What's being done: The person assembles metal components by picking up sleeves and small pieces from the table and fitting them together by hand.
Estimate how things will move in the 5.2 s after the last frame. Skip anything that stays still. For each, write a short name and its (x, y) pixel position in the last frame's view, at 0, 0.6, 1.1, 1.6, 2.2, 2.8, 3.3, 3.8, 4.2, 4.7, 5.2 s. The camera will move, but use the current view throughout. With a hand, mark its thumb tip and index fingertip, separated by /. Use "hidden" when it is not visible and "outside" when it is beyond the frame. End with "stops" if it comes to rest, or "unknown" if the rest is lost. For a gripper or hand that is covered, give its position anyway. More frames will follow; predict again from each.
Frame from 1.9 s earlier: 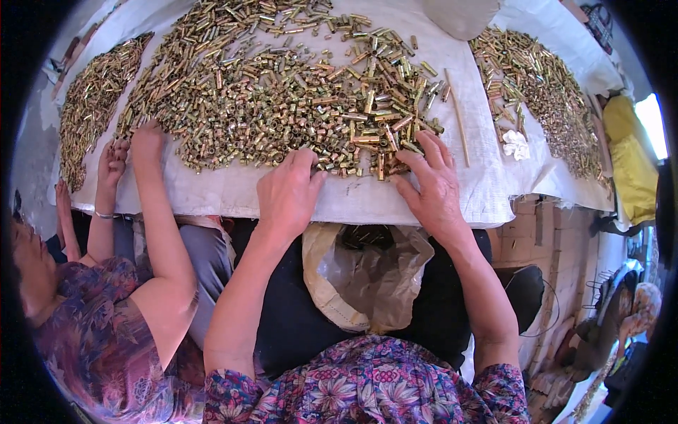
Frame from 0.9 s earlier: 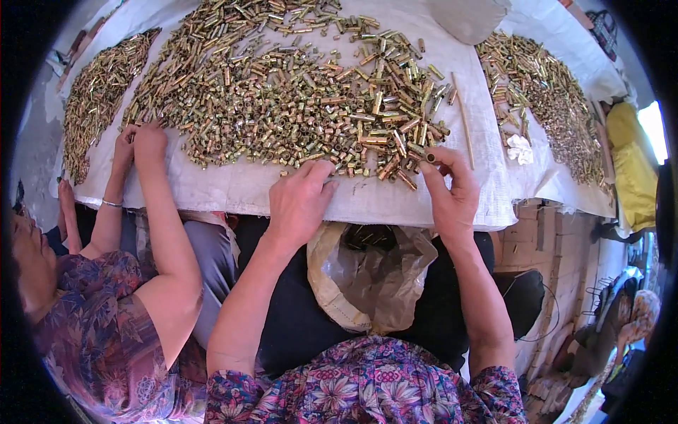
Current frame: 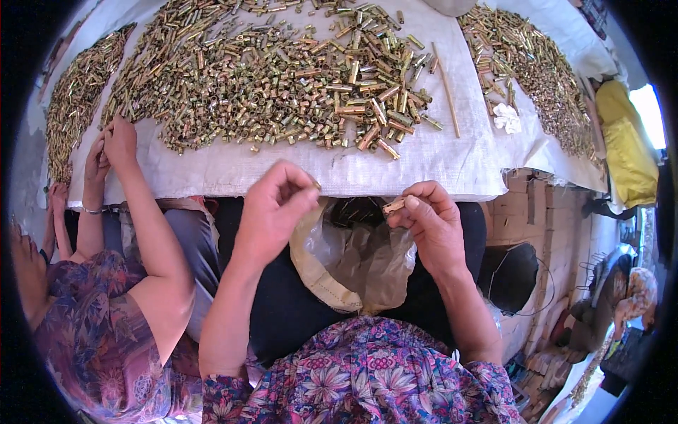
brass metal sleeve: (394, 206) (409, 199) (392, 195) (392, 195) (370, 192) (367, 207) (365, 222) (368, 274) hidden hidden hidden
brass metal sleeve: (369, 138) (369, 138) (369, 138) (369, 138) (369, 138) (369, 138) (369, 138) (369, 138) (369, 138) (380, 150) (392, 162)
small brass insert: hidden hidden (343, 140) (347, 163) (353, 194) (356, 209) (354, 223) hidden hidden hidden hidden
small brass insert: hidden hidden hidden hidden hidden hidden hidden hidden hidden (338, 142) (345, 161)
left hand: (315, 191)/(308, 186) (315, 207)/(314, 208) (345, 148)/(338, 135) (340, 157)/(338, 151) (347, 195)/(346, 187) (353, 211)/(346, 206) (351, 230)/(348, 222) (362, 294)/(362, 275) (334, 216)/(330, 203) (337, 152)/(333, 140) (329, 146)/(321, 140)
right hand: (412, 198)/(407, 195) (426, 194)/(424, 188) (410, 190)/(408, 190) (407, 191)/(407, 191) (389, 191)/(387, 187) (386, 207)/(384, 204) (382, 221)/(380, 220) (382, 260)/(377, 266) (375, 242)/(373, 235) (379, 148)/(367, 136) (398, 160)/(398, 151)

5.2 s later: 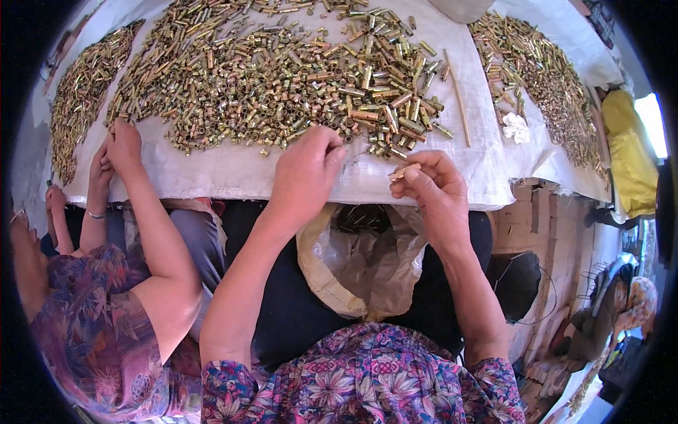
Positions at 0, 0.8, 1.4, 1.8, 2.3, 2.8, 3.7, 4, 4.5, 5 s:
brass metal sleeve: (404, 172) (378, 207) hidden hidden hidden hidden hidden hidden hidden hidden
brass metal sleeve: (397, 153) (397, 153) (397, 153) (402, 156) (403, 164) (403, 172) (369, 203) (368, 214) (381, 202) (382, 210)
small brass insert: (355, 168) (368, 208) hidden hidden hidden hidden hidden hidden hidden hidden
small brass insert: hidden hidden hidden hidden hidden hidden hidden (353, 184) (368, 202) hidden
left hand: (340, 152)/(332, 146) (367, 209)/(359, 205) (331, 185)/(321, 180) (347, 154)/(332, 149) (351, 148)/(338, 141) (351, 144)/(339, 138) (360, 193)/(369, 184) (356, 189)/(360, 184) (361, 200)/(363, 197) (367, 211)/(364, 209)
right hand: (409, 169)/(409, 160) (398, 199)/(395, 204) (409, 199)/(412, 187) (401, 160)/(406, 149) (405, 173)/(410, 165) (406, 181)/(405, 175) (379, 207)/(374, 201) (376, 221)/(366, 200) (401, 193)/(399, 195) (394, 208)/(396, 208)

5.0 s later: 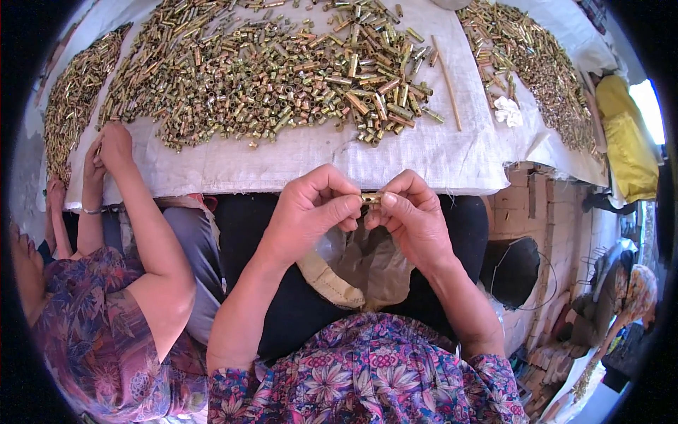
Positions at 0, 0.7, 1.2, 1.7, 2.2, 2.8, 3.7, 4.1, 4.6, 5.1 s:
brass metal sleeve: (398, 110) (398, 110) (405, 114) (381, 177) (376, 192) (378, 222) hidden hidden hidden hidden
brass metal sleeve: (400, 120) (400, 120) (400, 120) (400, 120) (400, 120) (400, 120) (400, 125) (402, 153) (389, 174) (369, 185)
small brass insert: hidden hidden (335, 124) (353, 177) (360, 191) (367, 227) hidden hidden hidden hidden
small brass insert: hidden hidden hidden hidden hidden hidden hidden hidden (325, 153) (353, 183)
left hand: (357, 199)/(353, 197) (323, 161)/(317, 150) (338, 130)/(332, 120) (347, 178)/(350, 168) (354, 188)/(352, 184) (364, 231)/(362, 216) (362, 143)/(350, 134) (344, 147)/(331, 140) (331, 161)/(330, 149) (352, 189)/(356, 179)
right hand: (384, 196)/(387, 196) (414, 141)/(421, 133) (417, 123)/(420, 120) (401, 179)/(395, 176) (395, 193)/(391, 190) (392, 217)/(389, 217) (405, 135)/(409, 122) (409, 158)/(411, 151) (398, 178)/(393, 173) (383, 188)/(377, 186)

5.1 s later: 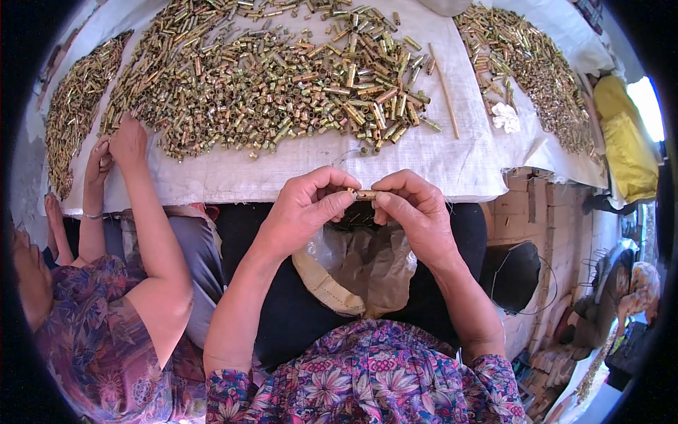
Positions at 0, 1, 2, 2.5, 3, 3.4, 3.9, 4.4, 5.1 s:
brass metal sleeve: (398, 134) (398, 134) (398, 134) (398, 135) (380, 155) (366, 166) (369, 199) (378, 208) (374, 258)
small brass insert: (352, 192) (356, 206) hidden hidden hidden hidden hidden hidden hidden
small brass insert: hidden (365, 151) (365, 151) (366, 149) (343, 181) (343, 182) (365, 202) (368, 209) hidden
left hand: (351, 198)/(355, 189) (352, 206)/(349, 206) (344, 192)/(341, 179) (366, 160)/(363, 148) (340, 185)/(337, 181) (338, 184)/(339, 180) (358, 200)/(358, 197) (359, 208)/(358, 205) (367, 272)/(368, 255)
right hand: (382, 197)/(376, 194) (382, 210)/(378, 206) (406, 149)/(416, 136) (394, 147)/(409, 126) (393, 161)/(399, 148) (383, 167)/(384, 153) (375, 208)/(368, 191) (389, 199)/(390, 201) (386, 242)/(380, 243)

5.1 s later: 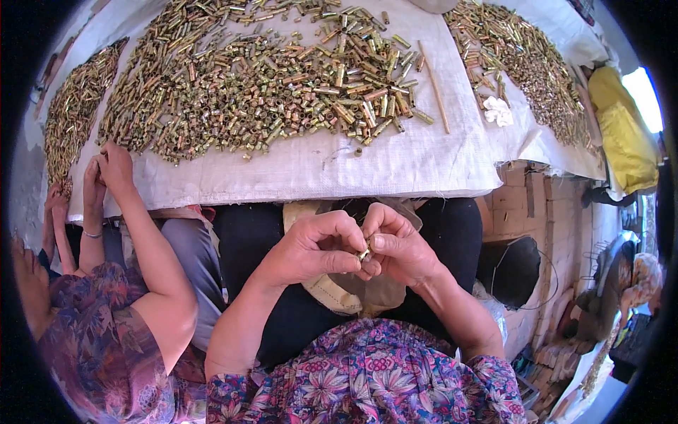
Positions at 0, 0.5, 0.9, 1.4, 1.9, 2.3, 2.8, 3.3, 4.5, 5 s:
brass metal sleeve: hidden hidden (371, 114) (385, 162) (366, 192) (363, 195) (363, 205) (363, 208) (357, 232) (344, 227)
small brass insert: (358, 152) (358, 152) (357, 152) (351, 165) (349, 181) (348, 195) (349, 205) (349, 209) hidden hidden
left hand: (359, 267)/(360, 250) (344, 227)/(333, 218) (360, 160)/(355, 148) (348, 162)/(346, 161) (349, 185)/(348, 184) (343, 189)/(341, 190) (341, 193)/(341, 197) (345, 200)/(345, 204) (335, 221)/(348, 223) (322, 210)/(333, 217)
right hand: (377, 237)/(372, 239) (377, 170)/(380, 157) (373, 125)/(372, 102) (400, 171)/(391, 160) (383, 196)/(375, 188) (381, 202)/(376, 195) (381, 210)/(374, 203) (382, 218)/(375, 209) (376, 238)/(369, 232) (360, 235)/(352, 228)

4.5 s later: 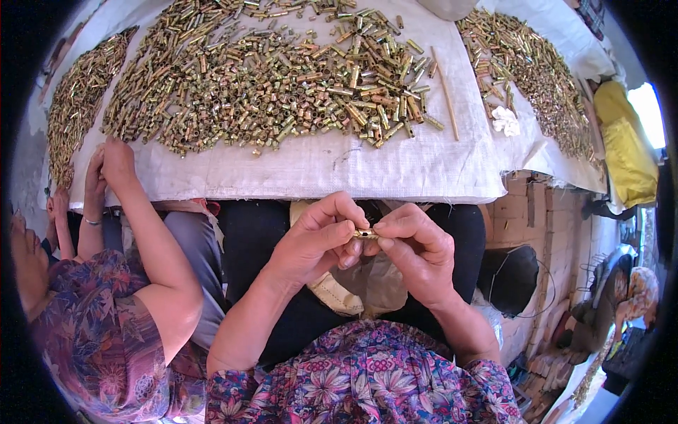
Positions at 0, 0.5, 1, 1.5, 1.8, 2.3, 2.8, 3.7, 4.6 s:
brass metal sleeve: (367, 234) (353, 228) (352, 228) (355, 238) (354, 239) hidden hidden hidden hidden
brass metal sleeve: (357, 114) (357, 114) (357, 114) (357, 114) (357, 114) (357, 114) (353, 114) (364, 184) (370, 246)
small brass insert: hidden hidden hidden hidden hidden hidden (344, 130) (352, 182) (367, 250)
left hand: (346, 222)/(358, 225) (333, 211)/(343, 218) (329, 213)/(344, 215) (335, 227)/(349, 229) (337, 228)/(350, 230) (332, 181)/(325, 175) (346, 138)/(337, 128) (350, 183)/(346, 179) (366, 254)/(365, 240)
right hand: (384, 240)/(378, 234) (369, 237)/(361, 230) (375, 225)/(365, 226) (379, 235)/(371, 235) (372, 239)/(369, 240) (385, 171)/(387, 161) (361, 119)/(362, 109) (382, 185)/(375, 183) (382, 235)/(377, 239)

